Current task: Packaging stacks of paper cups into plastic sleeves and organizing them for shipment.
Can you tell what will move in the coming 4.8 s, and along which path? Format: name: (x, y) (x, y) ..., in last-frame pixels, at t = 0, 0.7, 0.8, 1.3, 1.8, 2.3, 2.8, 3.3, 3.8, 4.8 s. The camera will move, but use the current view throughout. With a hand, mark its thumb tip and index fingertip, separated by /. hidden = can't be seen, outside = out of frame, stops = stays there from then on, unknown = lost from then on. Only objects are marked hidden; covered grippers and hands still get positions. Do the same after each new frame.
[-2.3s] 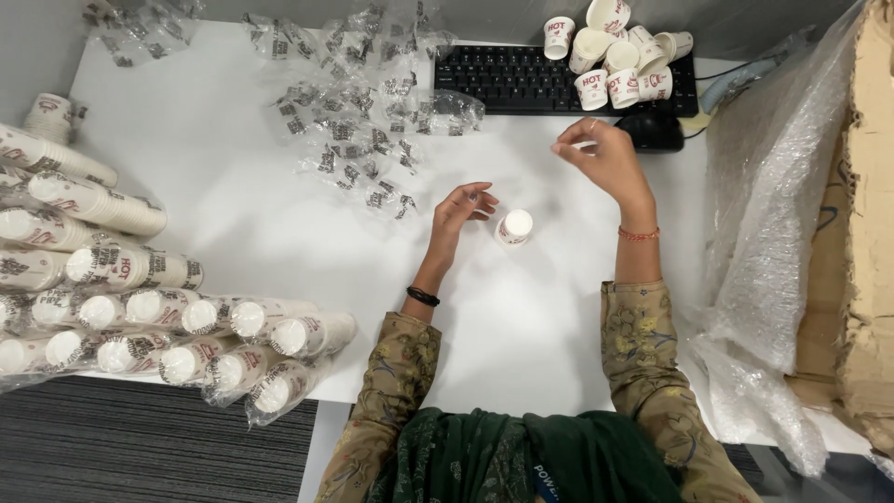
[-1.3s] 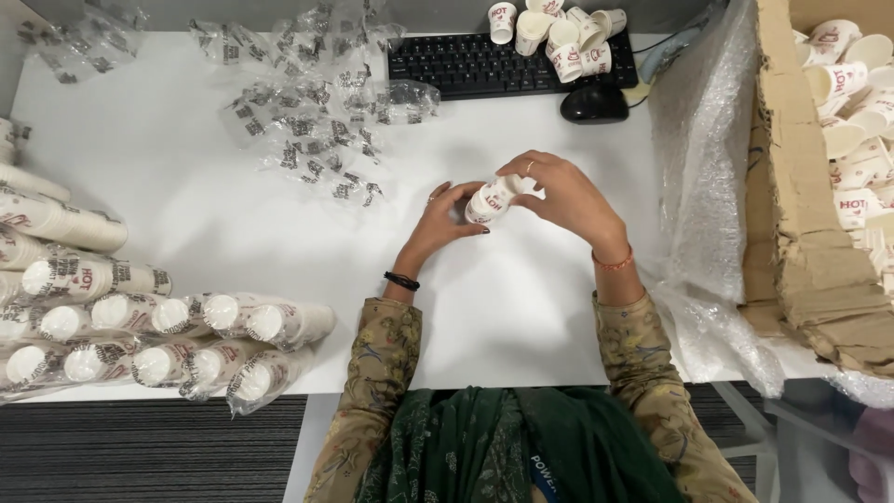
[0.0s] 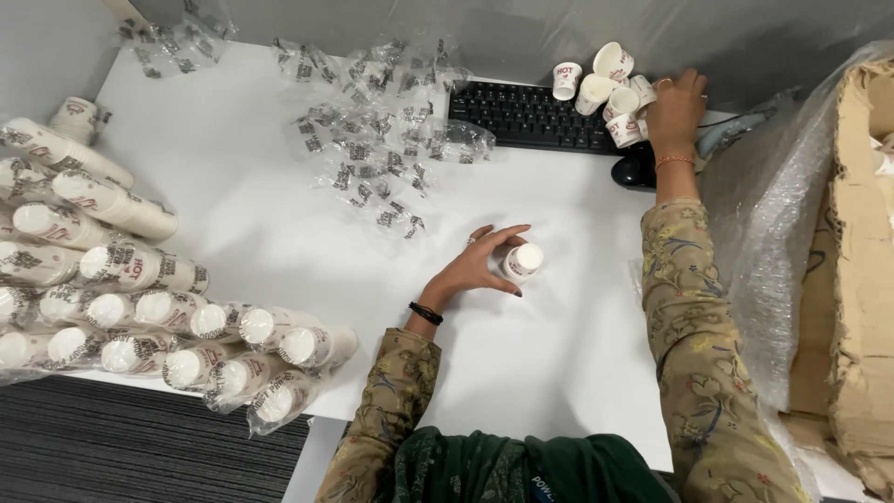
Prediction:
white paper cup with red print: (643, 92) (607, 207) (600, 223) (586, 273) (543, 270) hidden hidden hidden hidden hidden
white paper cup with red print: hidden hidden hidden hidden (589, 245) (543, 267) (533, 264) (535, 259) hidden hidden
white paper cup with red print: hidden hidden hidden hidden hidden (579, 266) (582, 259) (566, 285) (534, 260) (540, 276)
white paper cup with red print: hidden hidden hidden hidden hidden hidden hidden hidden (585, 262) (522, 254)
left hand: (518, 300)/(528, 228) (481, 222)/(476, 201) (470, 221)/(471, 210) (560, 285)/(555, 257) (539, 282)/(539, 252) (539, 289)/(538, 251) (536, 278)/(543, 243) (568, 309)/(562, 270) (542, 268)/(530, 245) (529, 276)/(513, 249)
right hand: (661, 98)/(662, 85) (621, 203)/(624, 195) (611, 218)/(615, 207) (567, 256)/(572, 248) (592, 240)/(595, 230) (570, 255)/(571, 247) (583, 245)/(590, 241) (559, 265)/(568, 264) (588, 245)/(593, 246) (592, 244)/(601, 214)

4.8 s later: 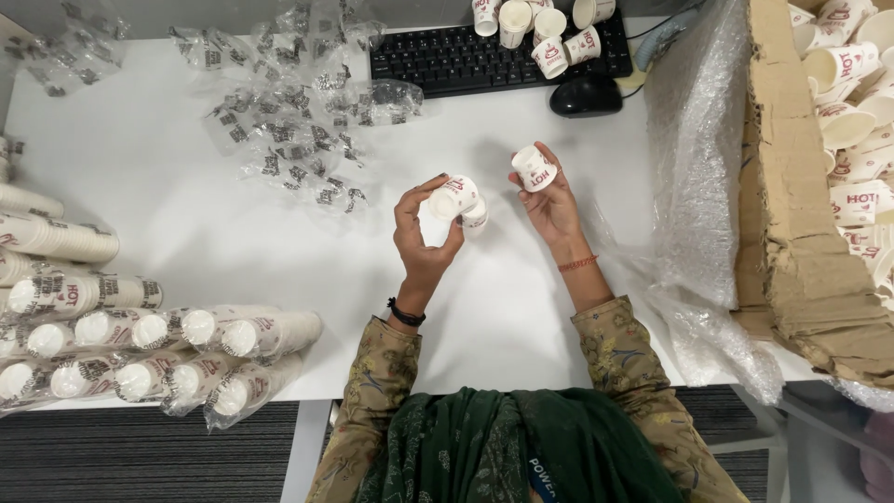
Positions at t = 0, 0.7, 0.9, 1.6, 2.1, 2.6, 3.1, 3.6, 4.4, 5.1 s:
white paper cup with red print: (451, 198) (474, 208) (474, 208) hidden hidden hidden hidden hidden hidden hidden
white paper cup with red print: (534, 168) (516, 167) (506, 167) (479, 204) (469, 213) (469, 213) (469, 213) (469, 213) hidden hidden
white paper cup with red print: (514, 24) (514, 24) (514, 24) (514, 24) (514, 24) (510, 34) (487, 184) (450, 191) (483, 213) (469, 210)
white paper cup with red print: hidden hidden hidden hidden hidden hidden hidden (494, 191) (508, 210) (540, 142)
left hand: (463, 220)/(438, 195) (467, 208)/(461, 184) (461, 209)/(462, 183) (471, 216)/(468, 189) (465, 211)/(460, 177) (438, 205)/(441, 178) (476, 221)/(451, 184) (449, 214)/(437, 193) (489, 242)/(469, 195) (483, 225)/(465, 191)
right hand: (530, 177)/(533, 145) (529, 179)/(524, 141) (515, 186)/(521, 150) (472, 224)/(473, 178) (530, 110)/(531, 89) (514, 31)/(520, 48) (512, 162)/(510, 153) (516, 180)/(510, 171) (514, 184)/(508, 180) (546, 156)/(540, 106)

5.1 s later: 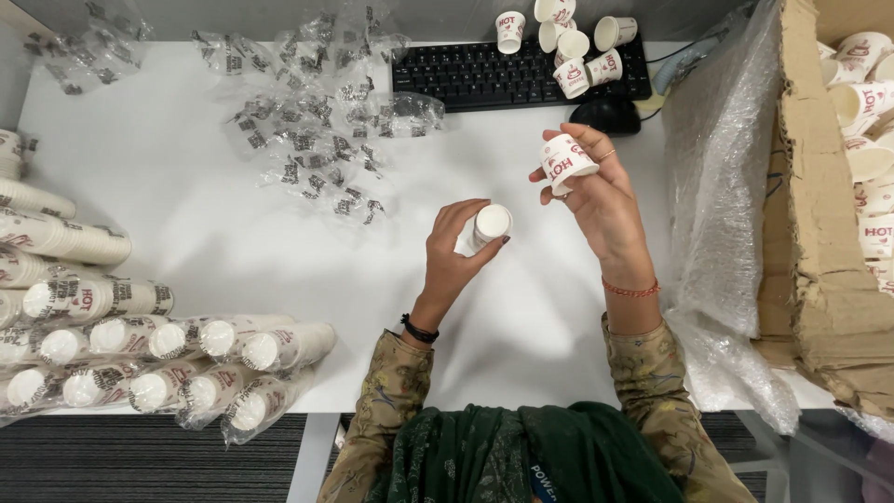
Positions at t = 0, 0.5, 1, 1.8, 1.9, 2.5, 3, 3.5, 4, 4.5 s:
white paper cup with red print: (567, 161) (510, 198) (491, 226) (484, 221) (484, 221) hidden hidden hidden hidden hidden
white paper cup with red print: (615, 32) (615, 32) (615, 32) (610, 27) (633, 9) (465, 219) (487, 228) (491, 226) hidden hidden
white paper cup with red print: hidden hidden hidden hidden hidden (495, 220) (621, 151) (526, 181) (493, 212) (488, 218)
left hand: (502, 239)/(486, 205) (505, 257)/(486, 198) (509, 259)/(483, 193) (441, 209)/(419, 169) (431, 207)/(417, 173) (471, 229)/(472, 202) (500, 240)/(482, 205) (508, 243)/(485, 200) (509, 241)/(477, 190) (505, 242)/(481, 187)
right hand: (572, 175)/(567, 125) (506, 195)/(518, 192) (512, 203)/(522, 197) (593, 36)/(613, 30) (637, 21)/(640, 7) (515, 198)/(512, 198) (613, 158)/(632, 111) (534, 182)/(526, 150) (506, 210)/(515, 197) (558, 87)/(591, 57)

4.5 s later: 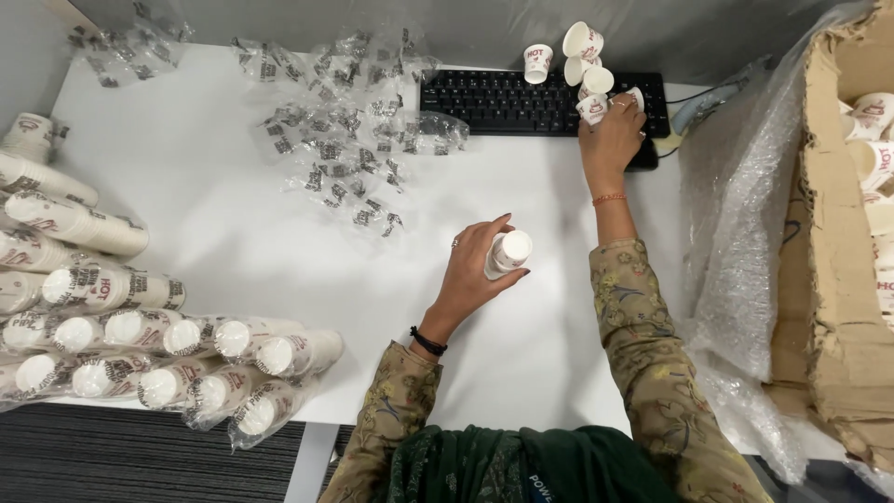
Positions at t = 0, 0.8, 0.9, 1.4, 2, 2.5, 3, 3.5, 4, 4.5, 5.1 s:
stack of upside-down paper cups: (507, 254) (503, 249) (502, 247) (503, 242) (501, 247) (504, 231) (504, 228) (503, 238) (513, 227) (506, 232) (506, 232)
white paper cup with red print: (592, 108) (506, 244) (506, 242) (507, 235) hidden hidden hidden hidden hidden hidden hidden
white paper cup with red print: (631, 101) (631, 101) (631, 101) (628, 95) (517, 228) (506, 225) (507, 223) hidden hidden hidden hidden
white paper cup with red print: (583, 41) (583, 41) (583, 41) (583, 41) (583, 41) (577, 27) (580, 26) (517, 222) (517, 221) (512, 219) hidden
white paper cup with red print: (596, 82) (596, 82) (596, 82) (596, 82) (596, 82) (596, 82) (596, 82) (596, 82) (597, 76) (575, 143) (540, 251)
white paper cup with red print: (578, 70) (578, 70) (578, 70) (578, 70) (578, 70) (578, 70) (578, 70) (578, 70) (578, 70) (582, 63) (512, 248)
left hand: (527, 273)/(508, 218) (518, 273)/(496, 213) (521, 272)/(496, 210) (514, 264)/(497, 203) (511, 266)/(494, 207) (508, 259)/(494, 201) (505, 257)/(495, 202) (510, 260)/(499, 208) (510, 257)/(500, 204) (517, 257)/(493, 196) (512, 249)/(508, 207)
right hand: (585, 124)/(620, 99) (534, 217)/(528, 191) (570, 158)/(570, 137) (628, 111)/(639, 84) (527, 252)/(511, 215) (573, 63)/(582, 27) (571, 51)/(591, 12) (535, 235)/(516, 206) (578, 74)/(598, 44) (575, 82)/(585, 68) (533, 274)/(540, 259)

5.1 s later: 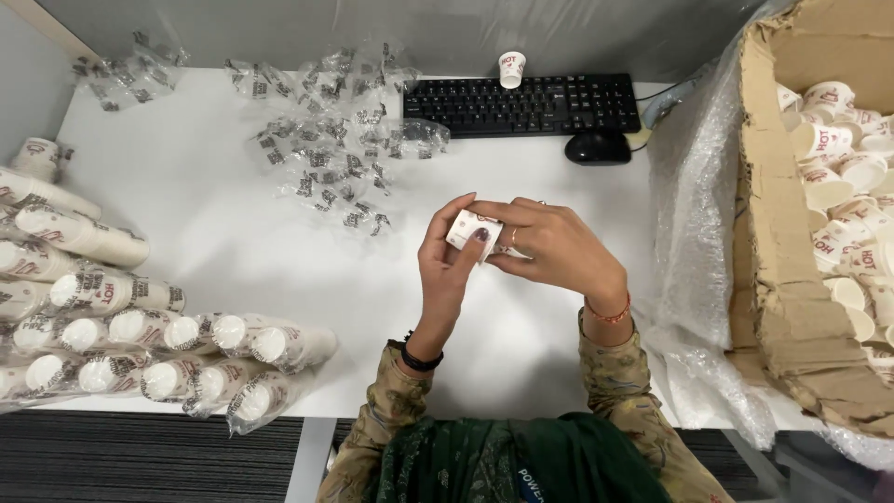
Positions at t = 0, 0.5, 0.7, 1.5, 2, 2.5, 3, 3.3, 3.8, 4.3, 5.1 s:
clear printed plastic sleeve: hidden hidden hidden hidden hidden (312, 176) (312, 176) (312, 176) (312, 176) (313, 186) (454, 280)
white paper cup with red print: (508, 240) (639, 135) (605, 135) (482, 217) (484, 220) (484, 220) (484, 220) (484, 220) hidden hidden hidden
white paper cup with red print: (511, 68) (511, 68) (511, 68) (511, 68) (511, 68) (506, 60) (502, 58) (504, 91) (482, 211) (478, 215) hidden
left hand: (472, 234)/(467, 196) (509, 233)/(483, 193) (511, 249)/(474, 195) (491, 259)/(461, 210) (448, 233)/(419, 205) (417, 191)/(391, 174) (413, 185)/(390, 172) (414, 191)/(392, 179) (369, 219)/(348, 191) (352, 237)/(340, 207) (388, 328)/(377, 308)
right hand: (494, 257)/(499, 242) (676, 141)/(654, 113) (626, 141)/(609, 106) (489, 235)/(493, 224) (526, 178)/(519, 171) (495, 90)/(501, 59) (495, 60)/(512, 44) (512, 98)/(514, 66) (494, 224)/(484, 197) (528, 212)/(531, 189) (520, 215)/(509, 190)

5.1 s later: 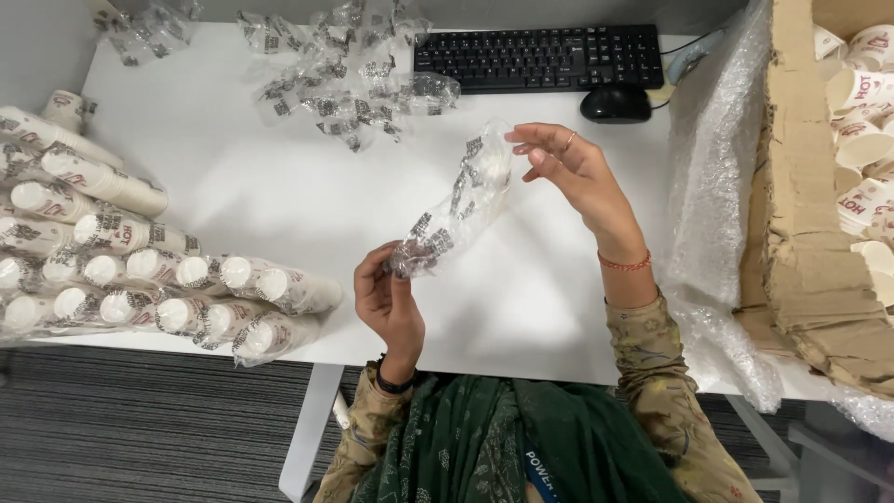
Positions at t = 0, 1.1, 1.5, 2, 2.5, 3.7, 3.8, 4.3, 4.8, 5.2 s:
stack of upside-down paper cups: (492, 175) (492, 175) (492, 175) (492, 175) (492, 175) (515, 230) (508, 236) (510, 241) (507, 236) (505, 218)
clear printed plastic sleeve: (454, 205) (433, 283) (456, 237) (464, 124) (486, 149) (513, 219) (504, 226) (507, 241) (504, 237) (501, 218)
left hand: (397, 268)/(387, 249) (473, 226)/(486, 213) (464, 209)/(468, 186) (471, 183)/(474, 172) (467, 203)/(469, 194) (483, 290)/(494, 275) (489, 306)/(495, 286) (515, 326)/(513, 319) (522, 329)/(517, 319) (515, 277)/(513, 234)
right hand: (527, 156)/(517, 133) (492, 216)/(479, 192) (504, 188)/(492, 167) (515, 166)/(504, 149) (512, 185)/(509, 168) (519, 290)/(554, 221) (521, 293)/(543, 234) (518, 285)/(554, 232) (532, 272)/(545, 254) (535, 291)/(528, 275)

